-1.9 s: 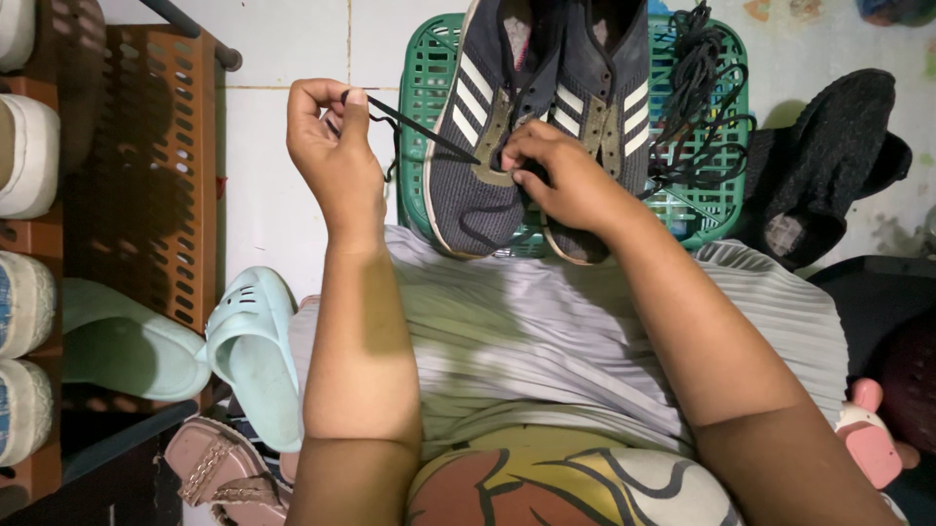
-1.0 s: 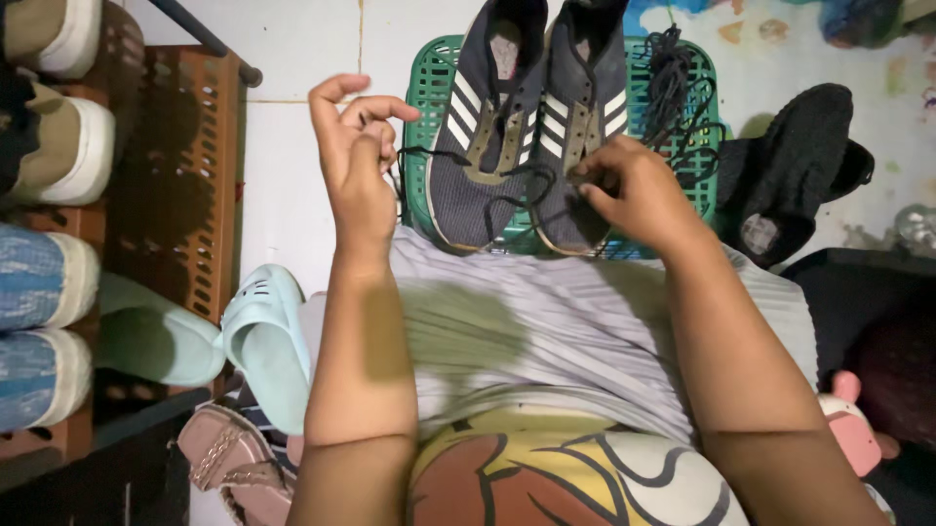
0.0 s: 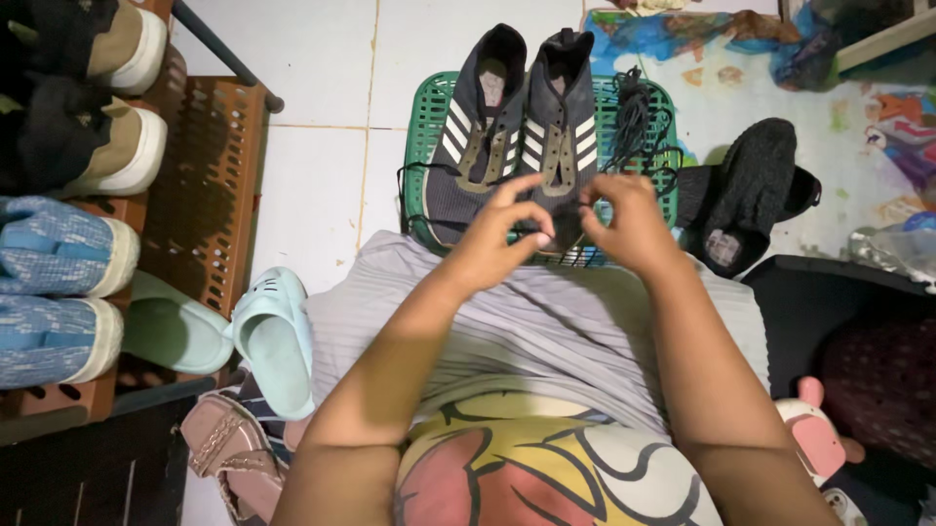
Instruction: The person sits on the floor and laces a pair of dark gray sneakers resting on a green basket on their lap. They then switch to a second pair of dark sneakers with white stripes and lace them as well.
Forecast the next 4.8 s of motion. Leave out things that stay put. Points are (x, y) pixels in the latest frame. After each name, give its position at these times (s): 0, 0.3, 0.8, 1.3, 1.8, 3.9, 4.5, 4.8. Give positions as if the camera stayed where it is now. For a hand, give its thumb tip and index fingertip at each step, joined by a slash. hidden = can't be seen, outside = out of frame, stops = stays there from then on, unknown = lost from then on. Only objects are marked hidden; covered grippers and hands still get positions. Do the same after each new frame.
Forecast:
black shoelace: (519, 212) (515, 196) (515, 190) (522, 186) (505, 166) (538, 66) (504, 130) (503, 124)
left hand: (543, 238)/(543, 227) (522, 205)/(520, 197) (497, 184)/(498, 178) (506, 168)/(505, 163) (512, 119)/(508, 109) (538, 64)/(559, 70) (509, 62)/(520, 84) (507, 70)/(514, 91)
right hand: (585, 213)/(586, 200) (576, 199)/(576, 186) (554, 179)/(530, 197) (584, 115)/(558, 118) (520, 137)/(514, 136) outside (505, 165)/(518, 151) (509, 163)/(516, 152)

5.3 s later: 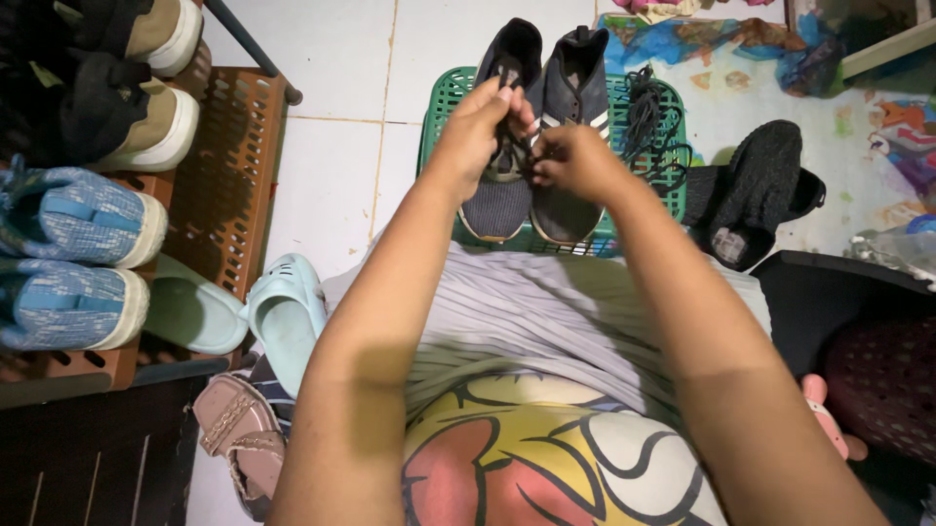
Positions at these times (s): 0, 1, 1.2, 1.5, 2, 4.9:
black shoelace: (515, 139) (536, 160) (541, 160) (543, 154) (545, 154) (548, 93)
left hand: (504, 91)/(512, 109) (534, 168)/(527, 165) (531, 162)/(527, 158) (530, 159)/(528, 159) (532, 158)/(527, 161) (503, 134)/(508, 120)
right hand: (540, 162)/(539, 156) (560, 183)/(567, 135) (565, 166)/(567, 138) (564, 156)/(568, 141) (568, 149)/(575, 124) (601, 29)/(597, 10)

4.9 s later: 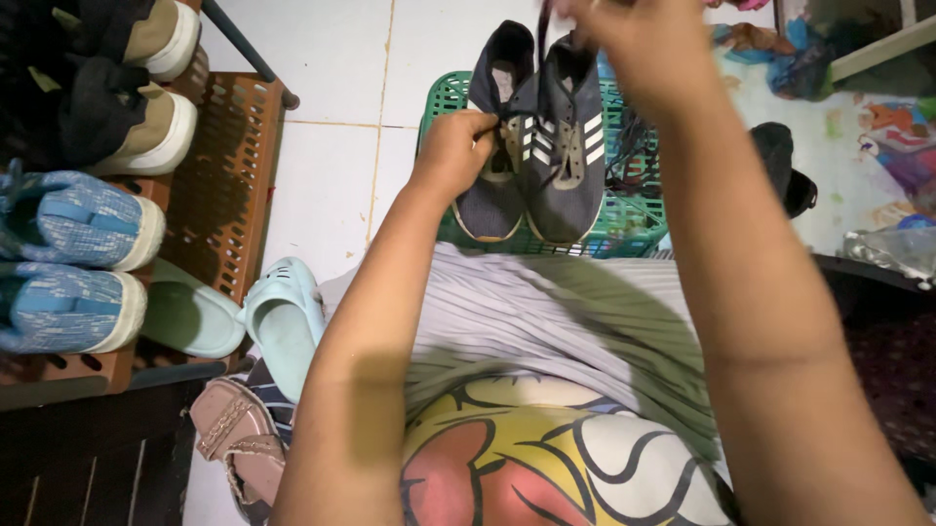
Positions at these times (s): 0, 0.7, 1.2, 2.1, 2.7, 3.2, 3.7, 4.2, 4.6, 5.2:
black shoelace: (535, 95) (489, 164) (492, 174) (531, 241) (520, 189) (556, 223) (543, 161) (564, 179) (583, 224) (491, 207)
dark gray sneaker with white stripes: (499, 134) (483, 142) (483, 142) (483, 142) (483, 142) (483, 142) (483, 142) (483, 142) (489, 154) (488, 155)
left hand: (493, 136)/(497, 122) (466, 128)/(473, 131) (462, 150)/(473, 154) (477, 263)/(478, 257) (501, 205)/(489, 153) (566, 176)/(548, 146) (446, 142)/(447, 137) (491, 169)/(475, 149) (496, 204)/(481, 188) (478, 199)/(475, 197)
right hand: (583, 32)/(579, 14) (508, 235)/(500, 229) (514, 246)/(503, 239) (637, 208)/(644, 185) (541, 175)/(540, 178) (554, 167)/(552, 144) (691, 153)/(681, 153) (806, 150)/(804, 138) (589, 164)/(600, 154) (492, 200)/(502, 184)

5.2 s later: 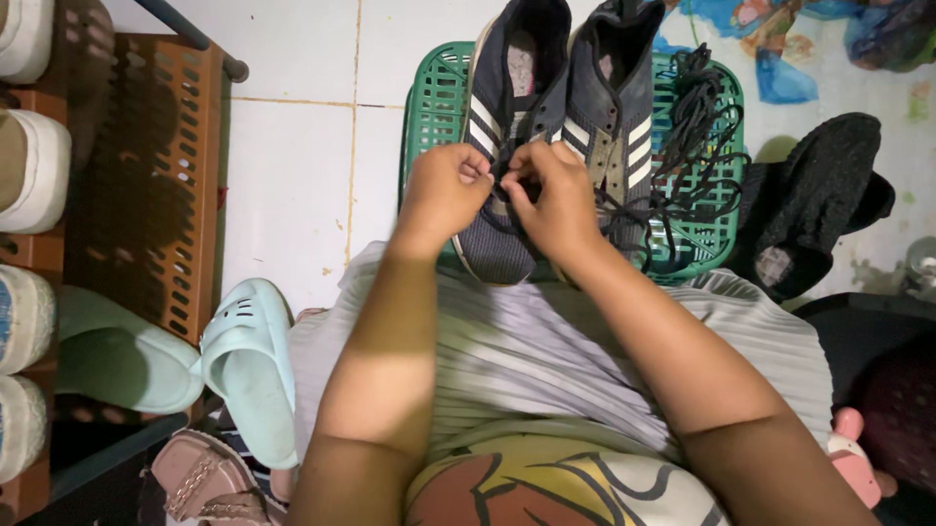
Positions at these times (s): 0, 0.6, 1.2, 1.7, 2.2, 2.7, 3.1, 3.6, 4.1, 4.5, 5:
black shoelace: (505, 190) (499, 199) (489, 195) (459, 140) (381, 156) (464, 164) (444, 161) (566, 131) (481, 163) (455, 160) (473, 162)
left hand: (487, 176)/(483, 173) (482, 171)/(485, 164) (455, 150)/(451, 127) (393, 90)/(388, 84) (127, 121)/(120, 115) (374, 121)/(396, 81) (536, 187)/(543, 165) (440, 142)/(440, 147) (579, 183)/(577, 147) (542, 170)/(539, 138) (395, 83)/(386, 89)
right hand: (507, 184)/(521, 167) (513, 181)/(512, 149) (555, 181)/(510, 158) (561, 173)/(513, 152) (556, 172)/(510, 154) (561, 172)/(554, 165) (548, 231)/(556, 215) (829, 114)/(827, 127) (583, 189)/(581, 179) (586, 174)/(581, 166) (563, 174)/(556, 164)

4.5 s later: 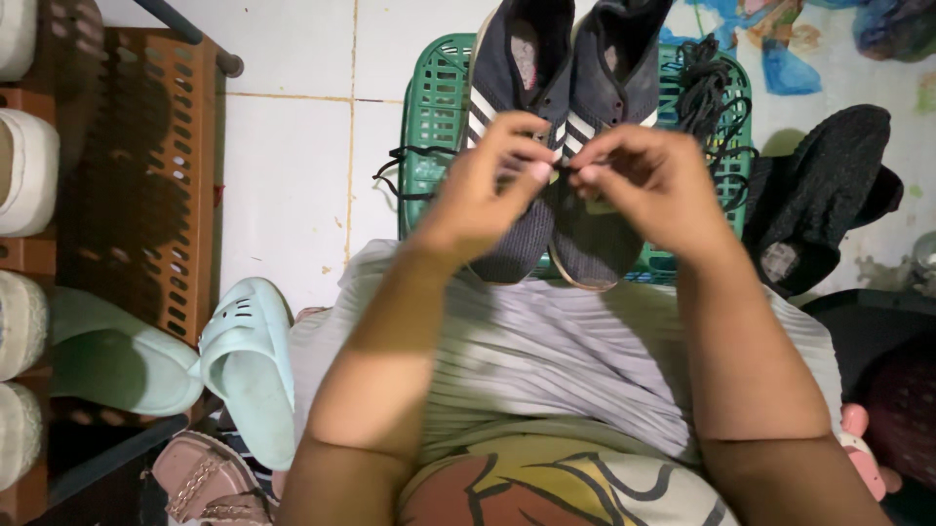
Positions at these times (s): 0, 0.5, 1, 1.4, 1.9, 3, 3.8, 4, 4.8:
black shoelace: (453, 158) (471, 161) (407, 155) (410, 165) (411, 168) (414, 175) (549, 181) (546, 180) (615, 155)
left hand: (541, 168)/(538, 136) (392, 80)/(383, 86) (506, 165)/(507, 162) (519, 179)/(514, 175) (524, 179)/(522, 170) (523, 185)/(524, 161) (515, 204)/(513, 153) (514, 202)/(512, 150) (514, 211)/(510, 152)
right hand: (586, 172)/(581, 164) (563, 172)/(556, 162) (546, 183)/(527, 164) (545, 179)/(540, 165) (543, 180)/(540, 166) (549, 184)/(555, 175) (580, 194)/(590, 166) (567, 185)/(568, 171) (778, 103)/(792, 105)

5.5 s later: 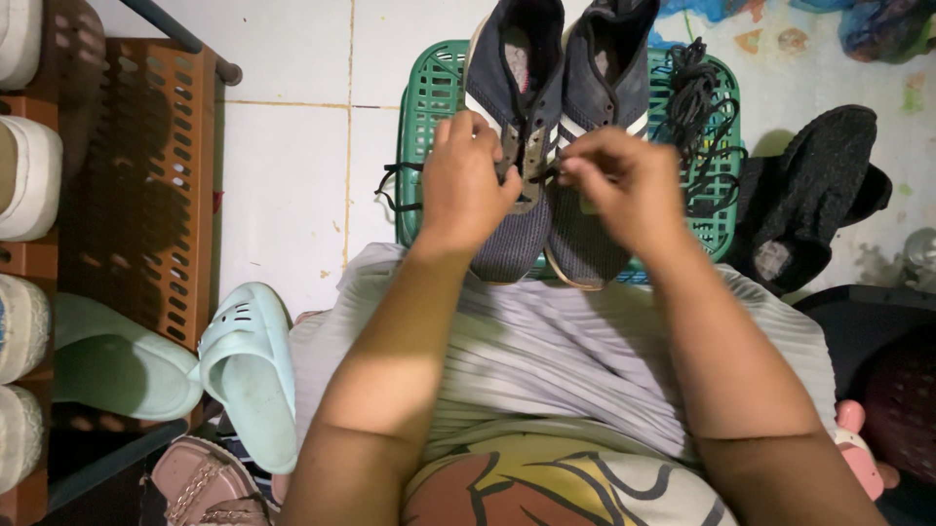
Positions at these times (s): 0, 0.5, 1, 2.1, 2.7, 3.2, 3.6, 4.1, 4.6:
black shoelace: (544, 175) (514, 173) (502, 174) (494, 170) (474, 166) (475, 155) (417, 130) (461, 165) (476, 162)
left hand: (512, 171)/(494, 159) (490, 164)/(479, 160) (489, 165)/(480, 162) (480, 147)/(474, 145) (446, 125)/(432, 106) (452, 126)/(453, 126) (242, 86)/(240, 83) (442, 145)/(418, 103) (470, 199)/(466, 193)
right hand: (569, 163)/(568, 157) (520, 168)/(527, 160) (507, 164)/(516, 159) (541, 164)/(509, 141) (546, 160)/(512, 145) (552, 158)/(517, 143) (553, 154)/(518, 141) (557, 162)/(517, 143) (550, 170)/(521, 149)

